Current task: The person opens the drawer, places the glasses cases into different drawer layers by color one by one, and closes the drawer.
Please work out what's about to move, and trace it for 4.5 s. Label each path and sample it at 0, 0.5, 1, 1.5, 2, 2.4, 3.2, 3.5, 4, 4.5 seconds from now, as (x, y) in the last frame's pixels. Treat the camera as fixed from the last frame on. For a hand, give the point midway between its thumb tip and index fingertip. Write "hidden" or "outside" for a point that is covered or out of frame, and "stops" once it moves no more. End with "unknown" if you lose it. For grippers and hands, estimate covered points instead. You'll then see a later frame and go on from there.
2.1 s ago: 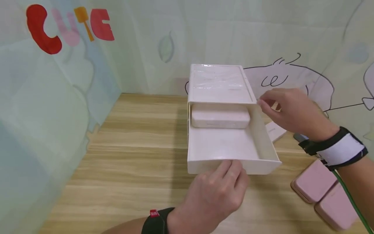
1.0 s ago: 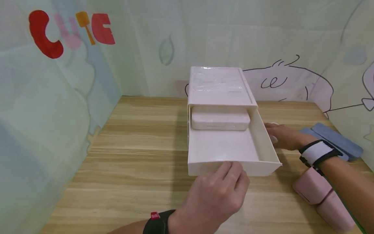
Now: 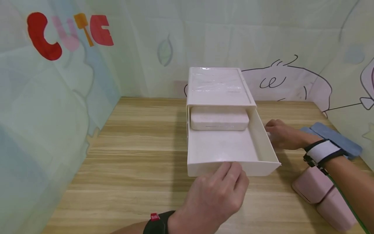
white glasses case: (269, 135) (273, 129) (282, 121) (284, 113) (281, 107) (271, 109) (247, 116) (242, 118) (228, 130) (226, 142)
right hand: (254, 140) (260, 129) (268, 121) (272, 113) (271, 108) (260, 110) (234, 117) (225, 119) (211, 133) (207, 143)

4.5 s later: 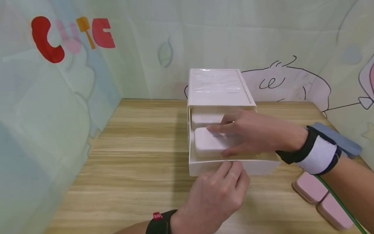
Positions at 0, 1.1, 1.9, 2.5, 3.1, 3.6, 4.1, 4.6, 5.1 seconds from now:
left hand: (228, 171) (229, 170) (229, 171) (230, 172) (229, 172) (229, 171) (227, 168) (226, 164) (227, 164)
right hand: (208, 143) (209, 145) (239, 95) stops

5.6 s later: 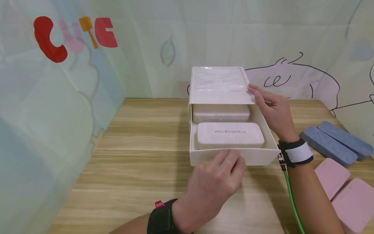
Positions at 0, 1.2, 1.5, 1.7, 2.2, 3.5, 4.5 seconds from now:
white glasses case: (230, 135) (228, 129) (228, 127) (228, 126) (228, 123) (225, 115) (225, 110)
white drawer with red knob: (230, 137) (230, 133) (228, 131) (229, 131) (228, 128) (227, 124) (226, 120)
left hand: (228, 160) (226, 154) (225, 151) (226, 151) (226, 147) (222, 138) (221, 130)

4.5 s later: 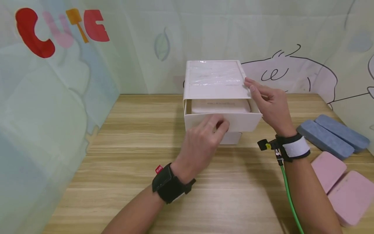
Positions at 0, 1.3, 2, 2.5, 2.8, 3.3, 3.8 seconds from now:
white drawer with red knob: (221, 116) (220, 112) (219, 110) stops
left hand: (216, 126) (214, 118) (213, 117) (213, 115) (212, 115) (203, 107) (191, 99)

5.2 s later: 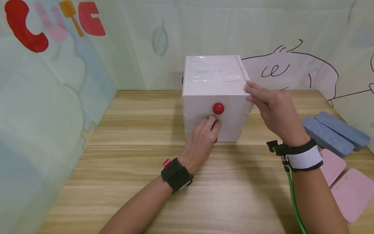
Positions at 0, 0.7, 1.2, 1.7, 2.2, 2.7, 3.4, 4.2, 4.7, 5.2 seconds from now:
white drawer with red knob: (216, 123) (216, 123) (216, 124) (216, 124) (216, 127) (216, 127) (217, 129) (216, 130) stops
left hand: (209, 126) (209, 125) (209, 126) (209, 126) (210, 126) (211, 128) (212, 130) (212, 133) (212, 135) (211, 139)

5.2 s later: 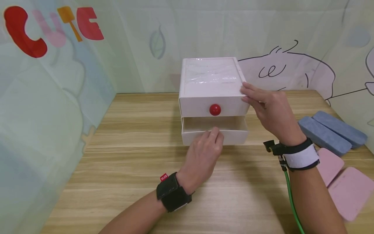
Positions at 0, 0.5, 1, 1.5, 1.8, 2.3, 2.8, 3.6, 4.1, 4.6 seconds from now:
white drawer with red knob: (214, 133) (215, 133) (215, 135) (215, 135) (215, 136) (215, 138) (216, 139) (216, 142) stops
left hand: (209, 140) (209, 142) (211, 146) (211, 149) (210, 150) (210, 154) (211, 157) (212, 163) (213, 164) (213, 168)

